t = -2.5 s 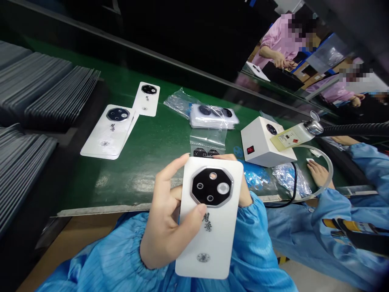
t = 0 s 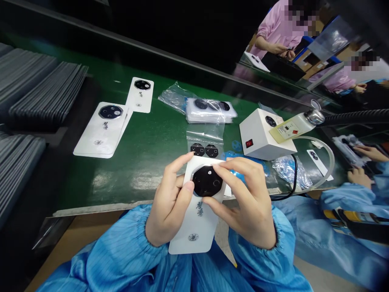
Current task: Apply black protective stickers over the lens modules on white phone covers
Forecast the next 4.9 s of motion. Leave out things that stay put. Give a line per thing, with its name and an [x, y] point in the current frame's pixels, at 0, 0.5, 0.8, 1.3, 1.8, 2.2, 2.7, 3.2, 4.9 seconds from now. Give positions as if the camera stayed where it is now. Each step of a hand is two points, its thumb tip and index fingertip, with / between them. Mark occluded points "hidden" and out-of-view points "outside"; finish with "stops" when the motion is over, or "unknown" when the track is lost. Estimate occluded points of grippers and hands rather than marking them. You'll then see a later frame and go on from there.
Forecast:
white phone back cover: [199, 208] [198, 208] [198, 208] [199, 209] [199, 211] [203, 217] [205, 222] [205, 224] hidden
black lens sticker: [207, 182] [207, 182] [208, 182] [208, 184] [208, 186] [212, 190] [215, 193] [216, 195] [221, 192]
left hand: [192, 179]/[190, 155] [192, 180]/[191, 156] [192, 181]/[191, 156] [191, 183]/[192, 157] [191, 186]/[191, 159] [194, 189]/[193, 158] [199, 193]/[194, 158] [199, 194]/[195, 159] unknown
right hand: [206, 194]/[214, 170] [206, 194]/[212, 169] [207, 194]/[215, 170] [208, 196]/[215, 172] [208, 200]/[216, 175] [215, 204]/[222, 176] [217, 205]/[226, 178] [219, 205]/[228, 180] [224, 206]/[233, 174]

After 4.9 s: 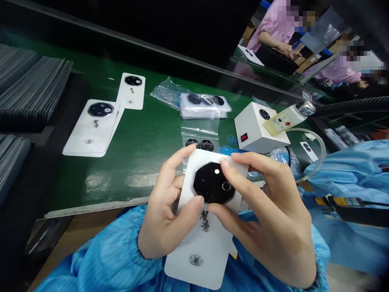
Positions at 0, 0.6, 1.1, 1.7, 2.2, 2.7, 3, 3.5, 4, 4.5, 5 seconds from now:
white phone back cover: hidden [203, 217] [202, 216] [208, 215] [208, 216] [207, 213] [207, 212] [206, 215] [212, 210] [213, 207] [211, 214]
black lens sticker: [214, 183] [212, 183] [210, 184] [215, 189] [214, 188] [212, 185] [212, 188] [212, 189] [220, 186] [221, 191] [219, 194]
right hand: [216, 197]/[224, 165] [215, 197]/[222, 166] [223, 207]/[233, 157] [231, 178]/[241, 192] [229, 176]/[238, 189] [221, 182]/[219, 184] [224, 185]/[219, 191] [224, 187]/[220, 191] [239, 179]/[228, 185] [237, 180]/[232, 188] [234, 183]/[229, 192]

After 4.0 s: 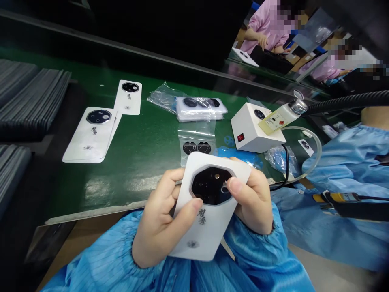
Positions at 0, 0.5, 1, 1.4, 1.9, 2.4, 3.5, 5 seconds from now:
white phone back cover: [204, 209] [205, 206] [203, 213] [209, 209] [208, 211] [208, 211] [207, 213] [163, 182]
black lens sticker: [212, 186] [212, 190] [211, 194] [217, 182] [214, 180] [214, 179] [213, 178] [162, 152]
left hand: [200, 195]/[198, 176] [196, 199]/[199, 194] [191, 193]/[186, 211] [204, 197]/[205, 188] [200, 195]/[206, 180] [200, 193]/[204, 177] [201, 193]/[203, 179] [166, 164]/[164, 158]
right hand: [228, 178]/[220, 184] [226, 179]/[223, 187] [223, 182]/[220, 191] [235, 165]/[231, 176] [231, 192]/[224, 199] [231, 190]/[225, 205] [234, 185]/[226, 203] [235, 161]/[230, 162]

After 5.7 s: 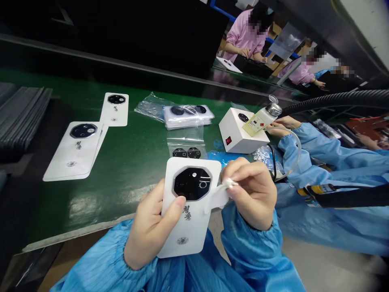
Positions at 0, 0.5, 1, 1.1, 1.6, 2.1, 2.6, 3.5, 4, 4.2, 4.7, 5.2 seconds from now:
white phone back cover: [188, 208] [189, 208] [191, 211] [189, 210] [184, 222] [189, 213] [191, 209] [190, 211] [190, 213] [192, 215] [190, 215] [193, 215]
black lens sticker: [192, 184] [195, 189] [196, 195] [194, 193] [191, 189] [195, 186] [198, 188] [196, 189] [196, 191] [199, 193] [194, 194] [200, 196]
white wiping cloth: [220, 195] [217, 198] [218, 203] [216, 201] [247, 175] [232, 178] [221, 181] [217, 192] [216, 197] [219, 200] [216, 213] [219, 203]
left hand: [183, 192]/[188, 185] [185, 199]/[189, 199] [187, 201]/[194, 196] [186, 200]/[192, 193] [184, 196]/[186, 182] [188, 193]/[190, 182] [188, 201]/[193, 202] [185, 200]/[196, 186] [187, 201]/[198, 190] [187, 202]/[198, 193] [182, 203]/[192, 188] [190, 207]/[202, 199]
right hand: [228, 185]/[235, 180] [210, 187]/[209, 191] [213, 192]/[216, 199] [213, 189]/[215, 199] [258, 172]/[242, 179] unknown

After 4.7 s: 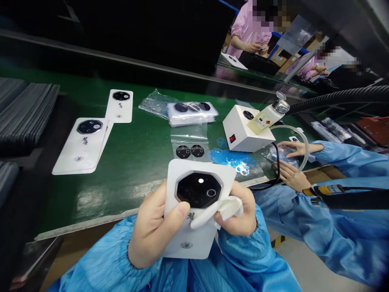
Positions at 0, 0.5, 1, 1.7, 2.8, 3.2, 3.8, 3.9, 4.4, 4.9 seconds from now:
white phone back cover: [194, 211] [197, 212] [201, 214] [189, 219] [199, 209] [198, 210] [195, 204] stops
black lens sticker: [199, 191] [204, 193] [205, 195] [193, 187] [200, 187] [197, 182] [196, 178] stops
white wiping cloth: [220, 210] [223, 200] [225, 197] [210, 237] [218, 197] [215, 187] [205, 192] [206, 194] [200, 192] [199, 190]
left hand: [187, 199]/[197, 184] [194, 203]/[206, 196] [195, 206]/[202, 207] [186, 196]/[187, 186] [192, 200]/[200, 197] [189, 195]/[191, 204] [190, 192]/[189, 202] [190, 193]/[189, 203] [178, 186]/[185, 203] [185, 189]/[181, 208]
right hand: [210, 216]/[215, 207] [212, 201]/[216, 202] [216, 201]/[215, 205] [197, 246]/[201, 218] [210, 193]/[214, 203] [207, 188]/[206, 194] [197, 193]/[202, 195] [197, 195]/[204, 198] [191, 196]/[191, 187] [187, 198]/[191, 193]

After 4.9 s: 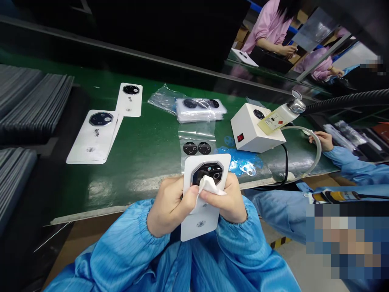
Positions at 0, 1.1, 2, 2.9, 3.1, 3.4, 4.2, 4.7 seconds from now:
white phone back cover: [203, 199] [204, 217] [201, 192] [206, 200] [205, 207] [205, 206] [201, 194] [201, 199]
black lens sticker: [207, 174] [201, 168] [206, 173] [208, 173] [207, 173] [206, 171] [207, 172] [206, 175]
white wiping cloth: [208, 187] [220, 179] [222, 178] [229, 180] [233, 183] [230, 180] [226, 181] [225, 183]
left hand: [195, 185]/[190, 204] [193, 171]/[199, 184] [194, 183]/[190, 198] [196, 183]/[190, 200] [197, 178]/[198, 195] [196, 175]/[198, 192] [197, 187]/[200, 188] [194, 188]/[197, 195]
right hand: [197, 195]/[200, 190] [221, 162]/[199, 162] [195, 187]/[197, 180] [208, 190]/[201, 176] [214, 190]/[201, 170] [210, 188]/[198, 169] [203, 189]/[195, 172] [198, 193]/[195, 174]

